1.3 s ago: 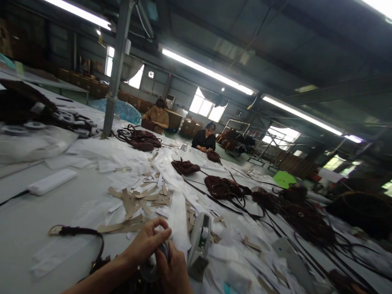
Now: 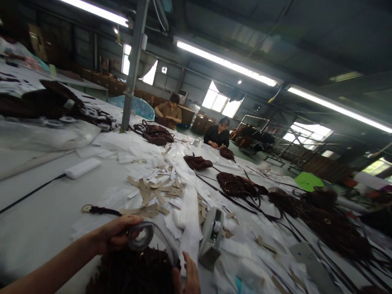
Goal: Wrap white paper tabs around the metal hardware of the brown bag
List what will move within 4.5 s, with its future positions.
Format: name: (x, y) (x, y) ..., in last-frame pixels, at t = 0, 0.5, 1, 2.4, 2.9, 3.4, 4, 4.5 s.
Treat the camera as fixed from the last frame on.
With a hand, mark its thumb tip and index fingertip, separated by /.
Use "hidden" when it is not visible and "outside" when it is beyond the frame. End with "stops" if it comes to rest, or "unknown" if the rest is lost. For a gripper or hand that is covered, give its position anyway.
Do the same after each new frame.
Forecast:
roll of white tape: (140, 237) (142, 239) (143, 254) hidden (143, 233) (144, 246) (146, 269) (142, 273)
beige paper strip: hidden hidden hidden (162, 205) (172, 209) (151, 259) hidden hidden
left hand: (143, 215)/(135, 233) (143, 222)/(136, 238) (143, 235)/(136, 255) unknown
right hand: (181, 266)/(184, 251) (185, 241)/(181, 229) (154, 240)/(150, 249) (146, 211)/(147, 207) (169, 207)/(169, 212) (151, 258)/(147, 271) (140, 273)/(136, 280) (142, 285)/(134, 276)

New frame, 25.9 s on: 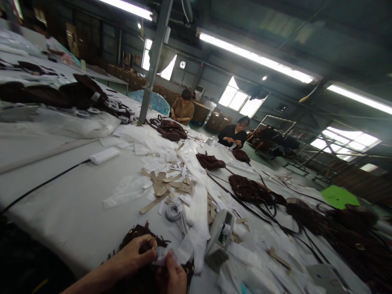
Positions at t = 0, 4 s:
white tissue paper tab: (167, 256) (156, 247)
left hand: (159, 245)/(151, 251) (149, 247)/(148, 253)
right hand: (169, 251)/(162, 257) (161, 249)/(151, 261)

